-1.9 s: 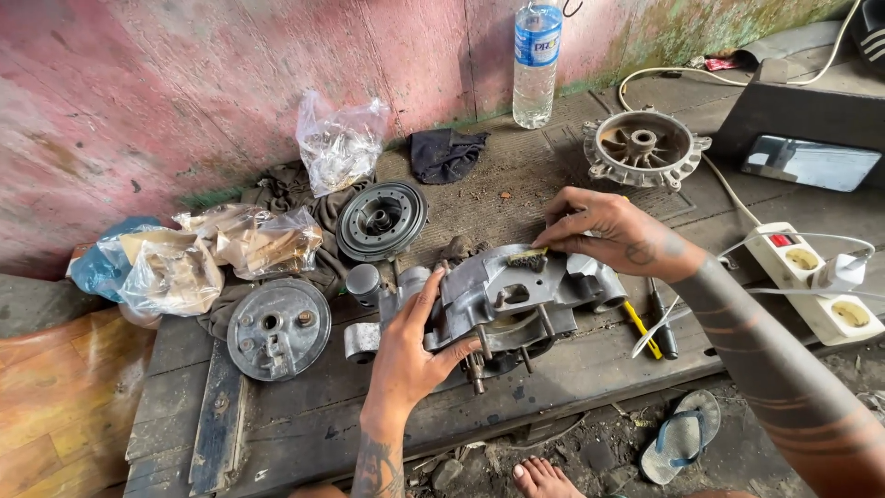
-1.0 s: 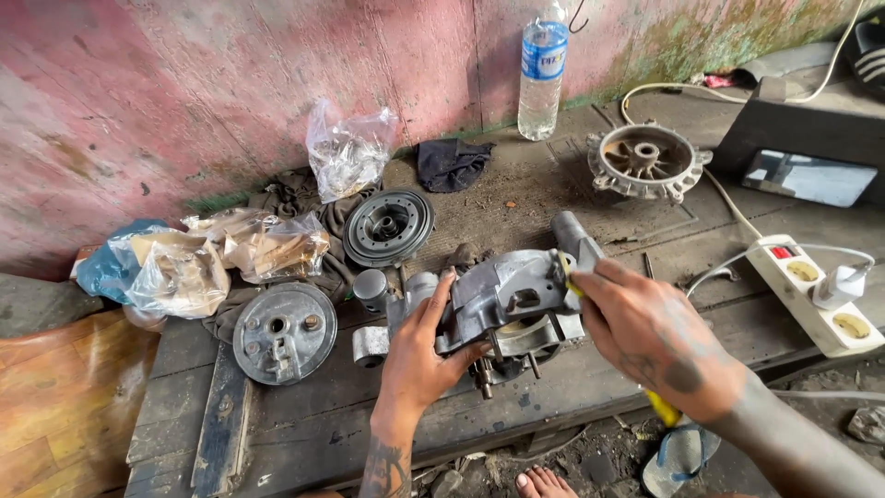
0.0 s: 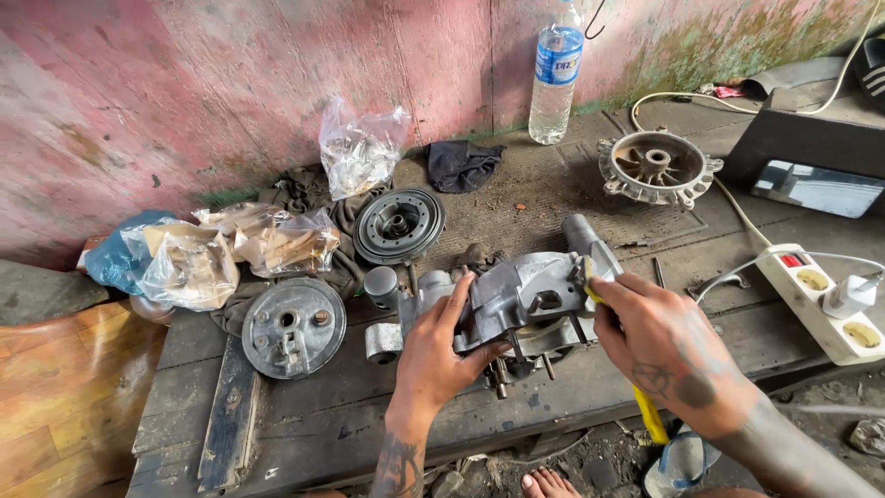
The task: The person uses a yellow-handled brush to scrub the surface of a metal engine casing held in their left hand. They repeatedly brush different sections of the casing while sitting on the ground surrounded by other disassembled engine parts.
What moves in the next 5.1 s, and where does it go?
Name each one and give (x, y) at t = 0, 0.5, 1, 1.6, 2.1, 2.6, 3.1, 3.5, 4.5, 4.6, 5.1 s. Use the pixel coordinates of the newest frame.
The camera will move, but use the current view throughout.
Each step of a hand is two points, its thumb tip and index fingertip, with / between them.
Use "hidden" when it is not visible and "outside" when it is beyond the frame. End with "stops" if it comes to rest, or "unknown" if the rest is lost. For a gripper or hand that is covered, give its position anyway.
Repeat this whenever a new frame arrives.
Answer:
yellow-handled wire brush: (622, 349) (621, 334) (623, 340) (711, 320) (620, 302) (621, 306) (624, 296) (638, 282) (673, 255) (642, 273) (674, 255)
right hand: (600, 309)/(590, 293) (603, 304)/(596, 301) (599, 305)/(593, 295) (691, 308)/(675, 266) (608, 316)/(584, 288) (634, 323)/(600, 297) (620, 308)/(594, 288) (617, 297)/(599, 289) (639, 280)/(626, 269) (631, 288)/(620, 281) (636, 277)/(624, 266)

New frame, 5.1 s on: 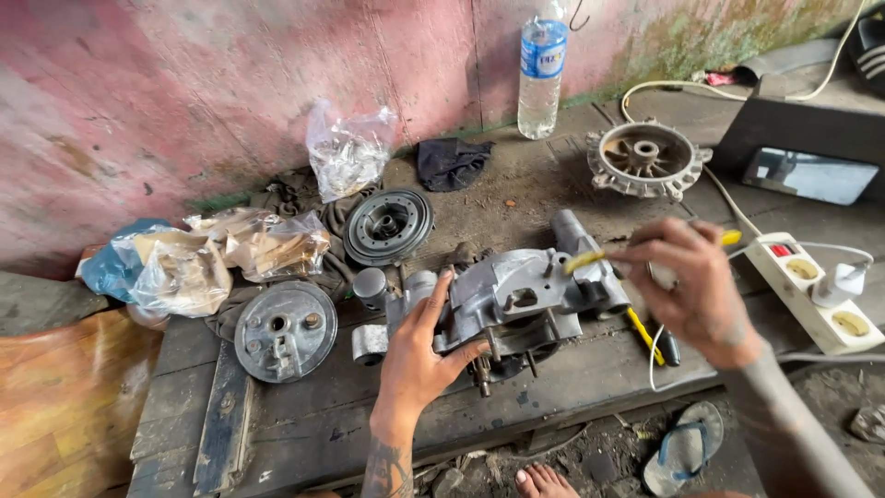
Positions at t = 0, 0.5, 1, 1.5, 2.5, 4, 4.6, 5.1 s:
yellow-handled wire brush: (650, 250) (645, 250) (631, 259) (643, 295) (638, 285) (667, 245) (640, 259) (636, 262)
right hand: (614, 273)/(601, 263) (620, 266)/(608, 249) (615, 256)/(587, 247) (618, 289)/(588, 264) (618, 290)/(593, 256) (615, 264)/(607, 251) (604, 271)/(583, 263) (599, 275)/(580, 269)

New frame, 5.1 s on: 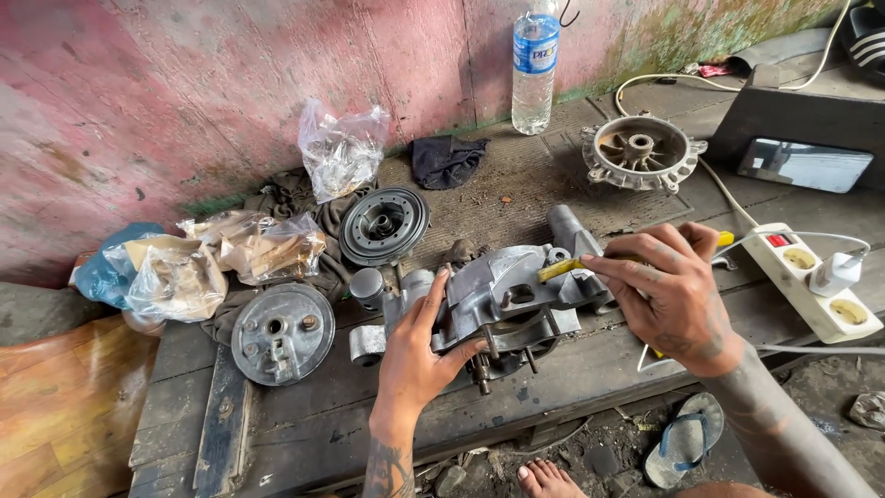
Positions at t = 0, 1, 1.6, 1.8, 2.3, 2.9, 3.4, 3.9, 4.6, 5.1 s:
yellow-handled wire brush: (633, 256) (609, 265) (623, 254) (654, 232) (647, 241) (656, 231) (672, 241) (642, 275) (647, 278) (634, 308)
right hand: (596, 269)/(577, 264) (575, 276)/(576, 265) (581, 260)/(585, 257) (591, 245)/(598, 242) (586, 254)/(593, 252) (587, 250)/(594, 247) (641, 230)/(642, 230) (580, 258)/(588, 260) (583, 261)/(599, 265) (577, 278)/(588, 277)

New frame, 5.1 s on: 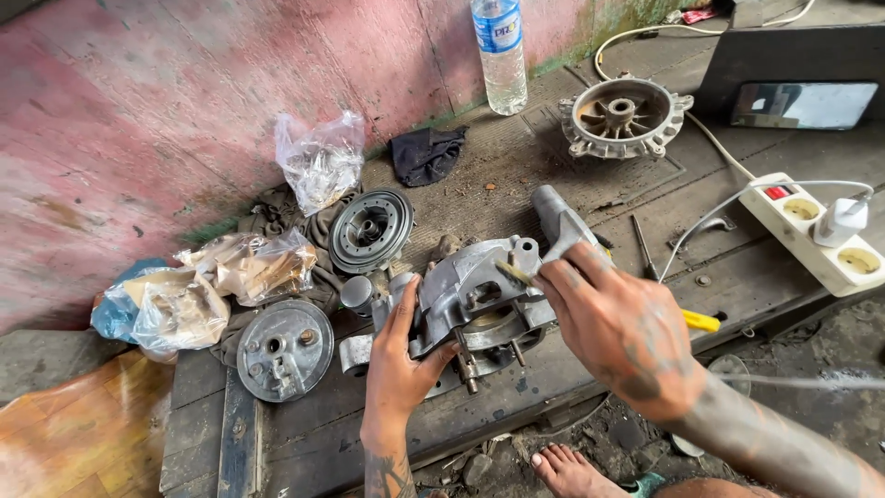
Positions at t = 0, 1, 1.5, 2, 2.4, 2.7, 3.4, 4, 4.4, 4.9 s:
yellow-handled wire brush: (606, 296) (607, 267) (582, 295) (550, 279) (574, 267) (568, 272) (558, 281) (553, 276) (569, 289) (590, 261)
right hand: (544, 272)/(557, 268) (543, 257)/(557, 246) (529, 304)/(528, 290) (501, 306)/(505, 297) (512, 289)/(520, 285) (513, 293)/(516, 289) (500, 306)/(501, 302) (501, 299)/(508, 295) (516, 314)/(520, 309) (528, 287)/(530, 285)

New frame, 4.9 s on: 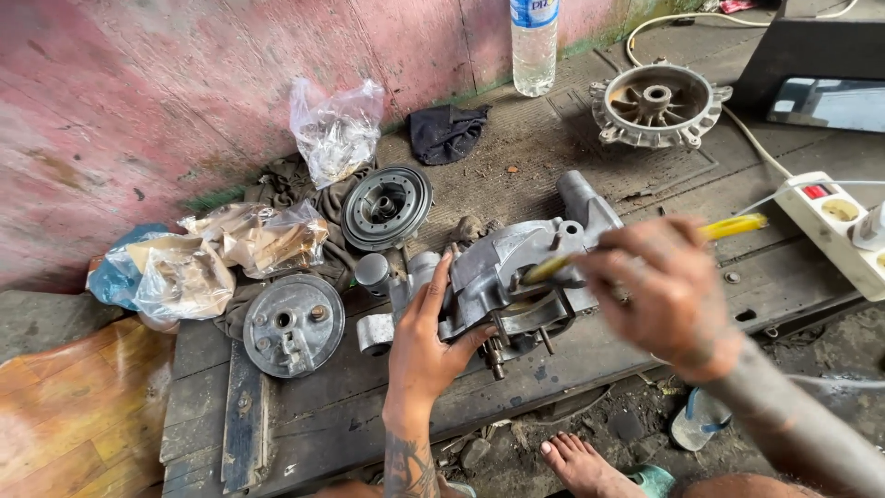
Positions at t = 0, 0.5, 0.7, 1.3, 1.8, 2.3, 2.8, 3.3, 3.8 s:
yellow-handled wire brush: (644, 248) (652, 263) (656, 251) (657, 270) (718, 235) (656, 221) (645, 221) (642, 238) (635, 242)
right hand: (572, 272)/(577, 270) (583, 268)/(578, 255) (583, 268)/(583, 261) (596, 283)/(584, 269) (651, 247)/(648, 232) (597, 253)/(590, 240) (595, 263)/(582, 246) (590, 240)/(576, 229) (588, 233)/(577, 224)

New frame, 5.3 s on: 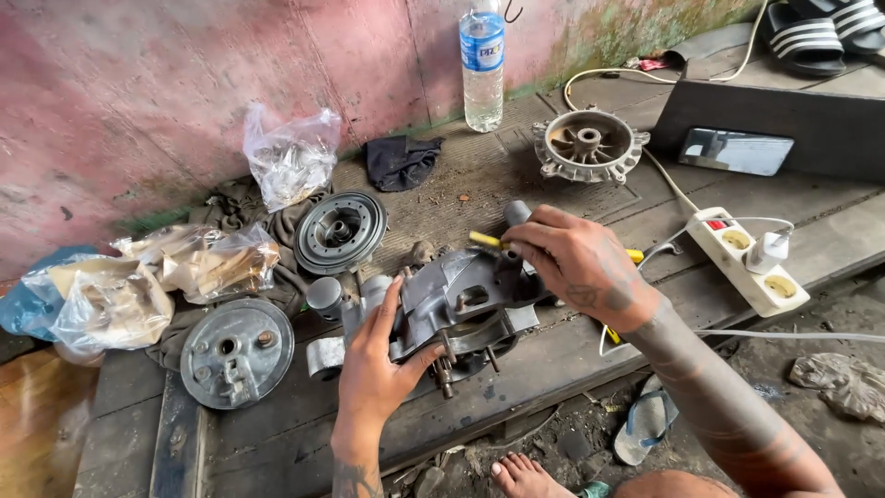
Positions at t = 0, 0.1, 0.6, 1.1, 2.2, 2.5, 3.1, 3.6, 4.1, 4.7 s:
yellow-handled wire brush: (556, 248) (552, 256) (576, 250) (583, 264) (579, 264) (573, 261) (569, 254) (570, 257) (584, 268) (511, 232)
right hand: (517, 253)/(502, 245) (517, 249)/(507, 241) (529, 258)/(521, 244) (536, 263)/(529, 254) (535, 254)/(528, 246) (531, 258)/(522, 249) (526, 255)/(516, 246) (526, 250)/(517, 243) (537, 266)/(527, 258) (489, 252)/(478, 252)

